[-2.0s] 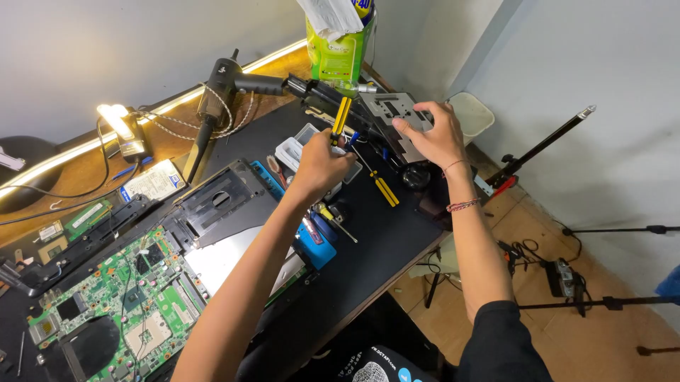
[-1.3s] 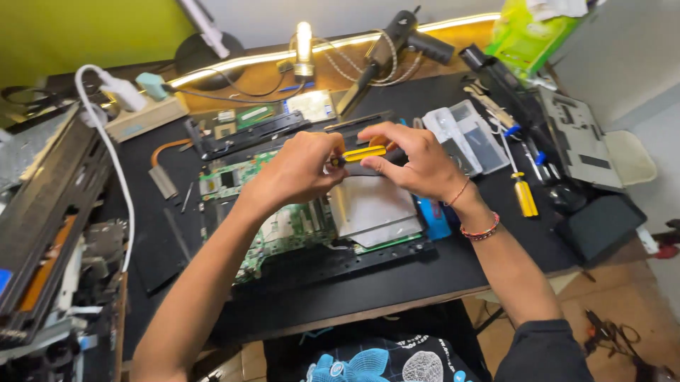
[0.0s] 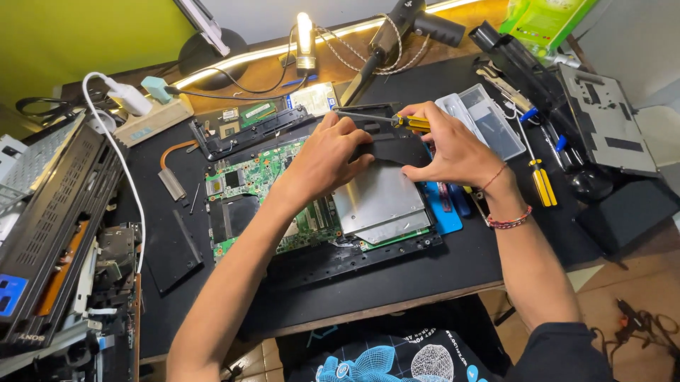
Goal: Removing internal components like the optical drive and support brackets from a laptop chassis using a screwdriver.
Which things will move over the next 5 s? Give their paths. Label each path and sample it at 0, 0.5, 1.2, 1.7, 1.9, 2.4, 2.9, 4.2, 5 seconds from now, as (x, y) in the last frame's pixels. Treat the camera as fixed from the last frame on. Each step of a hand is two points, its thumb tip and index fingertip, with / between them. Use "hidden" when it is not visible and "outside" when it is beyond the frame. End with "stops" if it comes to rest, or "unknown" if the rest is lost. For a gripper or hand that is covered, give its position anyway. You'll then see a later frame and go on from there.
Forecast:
yellow-handled screwdriver: (391, 120) (484, 87) (545, 68) (525, 102) (531, 97) (545, 90) (554, 94) outside outside
black plastic bracket cover: (385, 143) (423, 99) (444, 112) (396, 139) (395, 140) (404, 140) (412, 140) (625, 82) (592, 100)
left hand: (367, 160)/(367, 142) (400, 113)/(398, 100) (427, 95)/(422, 97) (325, 166)/(330, 146) (333, 161)/(339, 157) (336, 166)/(335, 168) (340, 178)/(338, 185) (569, 75)/(559, 70) (545, 98)/(548, 81)
right hand: (401, 171)/(409, 121) (451, 103)/(457, 92) (485, 110)/(511, 101) (443, 108)/(467, 125) (440, 117)/(470, 123) (453, 120)/(481, 119) (458, 116)/(486, 117) outside (674, 123)/outside

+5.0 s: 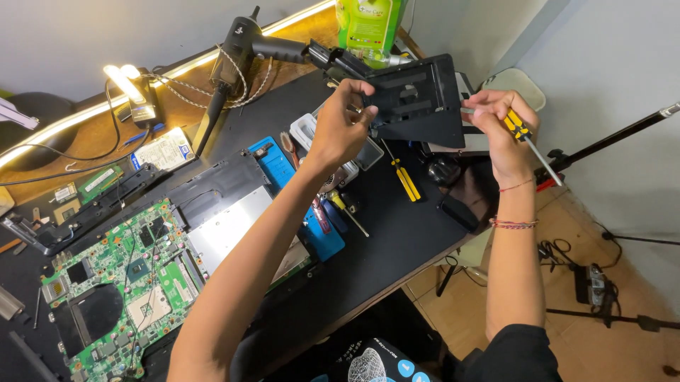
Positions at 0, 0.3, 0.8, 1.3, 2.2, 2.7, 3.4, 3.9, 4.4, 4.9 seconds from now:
yellow-handled screwdriver: (528, 141) (521, 138) (527, 140) (535, 151) (481, 137) (486, 118) (472, 114) (473, 117) (471, 126) (494, 135)
black plastic bracket cover: (414, 101) (408, 103) (419, 89) (411, 80) (416, 98) (417, 95) (394, 86) (408, 86) (414, 82) (399, 82)
left hand: (371, 109)/(370, 92) (354, 108)/(353, 90) (362, 98)/(362, 83) (354, 93)/(353, 84) (386, 102)/(366, 88) (392, 111)/(375, 92) (362, 102)/(347, 87) (386, 98)/(367, 91) (395, 90)/(381, 90) (378, 89)/(362, 97)
right hand: (477, 110)/(497, 125) (468, 100)/(486, 120) (477, 99)/(486, 124) (470, 109)/(494, 129) (453, 110)/(477, 132) (467, 102)/(478, 119) (447, 91)/(452, 110) (450, 94)/(458, 113) (445, 110)/(465, 122) (451, 104)/(469, 120)

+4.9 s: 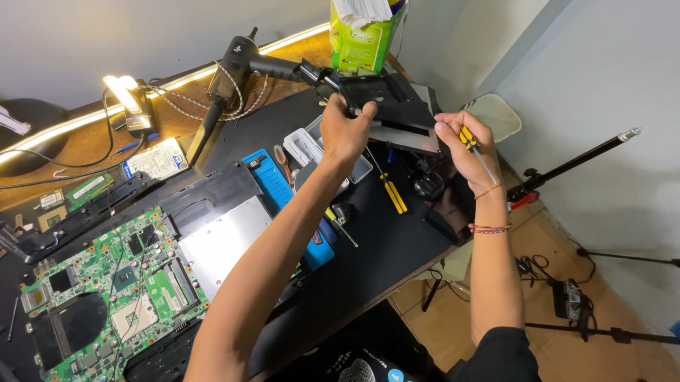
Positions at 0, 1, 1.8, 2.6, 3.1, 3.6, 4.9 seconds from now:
yellow-handled screwdriver: (476, 152) (453, 150) (227, 213) (292, 191) (285, 205) (290, 214) (290, 214)
black plastic bracket cover: (390, 101) (361, 96) (356, 98) stops
silver optical drive: (228, 245) (228, 245) (228, 245) (233, 255) (230, 256) (225, 261) (218, 266)
left hand: (370, 107)/(355, 113) (351, 105)/(316, 102) (181, 225)/(194, 226) (220, 305)/(200, 224) (219, 305)/(198, 226) (218, 305)/(200, 231) (117, 282)/(116, 256)
right hand: (437, 122)/(453, 137) (425, 116)/(447, 132) (229, 231)/(232, 211) (286, 211)/(287, 185) (275, 219)/(276, 193) (237, 274)/(216, 222) (220, 301)/(178, 245)

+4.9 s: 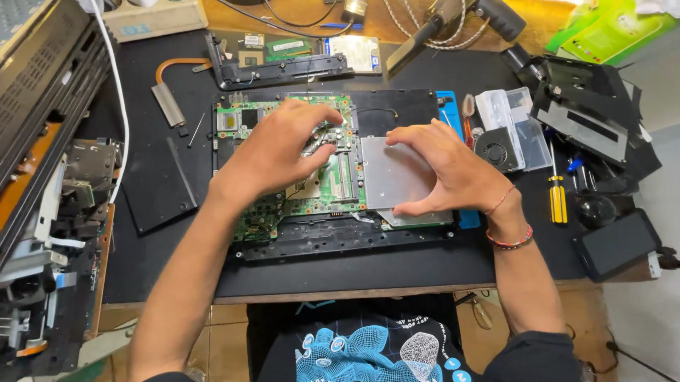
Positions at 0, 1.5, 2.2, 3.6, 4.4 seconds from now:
silver optical drive: (407, 180) (422, 170) (495, 165) (492, 119) (519, 111)
left hand: (326, 148)/(336, 124) (342, 199)/(328, 144) (340, 199)/(329, 145) (345, 195)/(342, 142) (345, 196)/(341, 142)
right hand: (392, 212)/(386, 143) (424, 204)/(431, 145) (495, 130)/(442, 128) (535, 127)/(476, 96) (525, 115)/(504, 84)

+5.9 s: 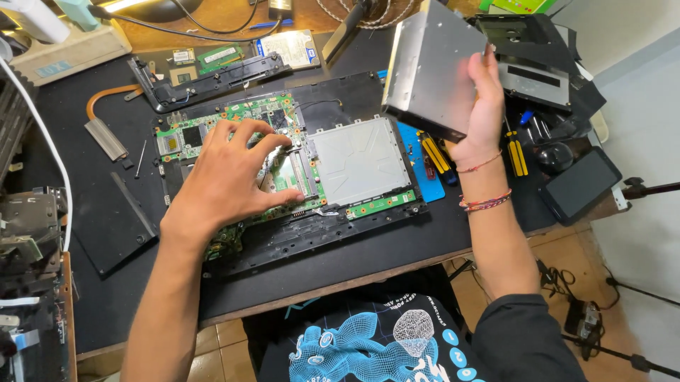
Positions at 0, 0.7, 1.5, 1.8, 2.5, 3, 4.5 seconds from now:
silver optical drive: (436, 69) (446, 52) (411, 33) (403, 45) (388, 40) (383, 25) (373, 36)
black air blower gun: (356, 16) (356, 16) (356, 16) outside outside outside outside
left hand: (301, 198)/(287, 142) (302, 201)/(285, 145) (389, 67)/(365, 15) (337, 46)/(341, 30) (325, 30)/(324, 25) (329, 12)/(341, 11) (228, 174)/(231, 160)
right hand: (474, 57)/(473, 39) (488, 57)/(507, 31) (439, 26)/(428, 7) (427, 27)/(414, 15) (412, 22)/(401, 8) (410, 9)/outside (344, 119)/(331, 111)

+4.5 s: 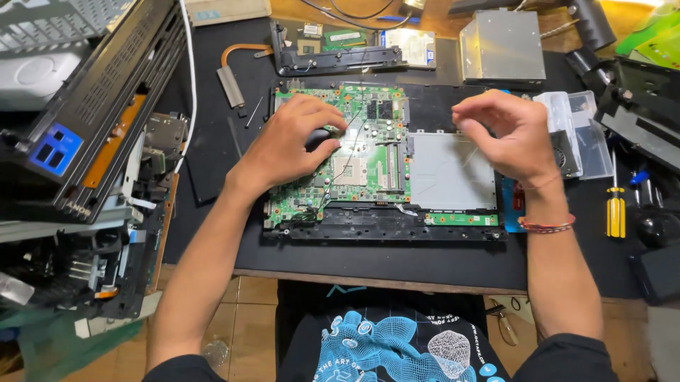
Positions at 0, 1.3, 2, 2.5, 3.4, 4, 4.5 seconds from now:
left hand: (336, 143)/(344, 131) (289, 112)/(318, 104) (291, 110)/(317, 106) (273, 104)/(299, 103) (280, 108)/(301, 107) (282, 109)/(303, 109) (287, 112)/(306, 111)
right hand: (462, 122)/(454, 110) (328, 174)/(330, 174) (393, 211)/(390, 194) (296, 222)/(296, 213) (295, 208)/(279, 212) (288, 200)/(281, 209) (291, 223)/(279, 220)

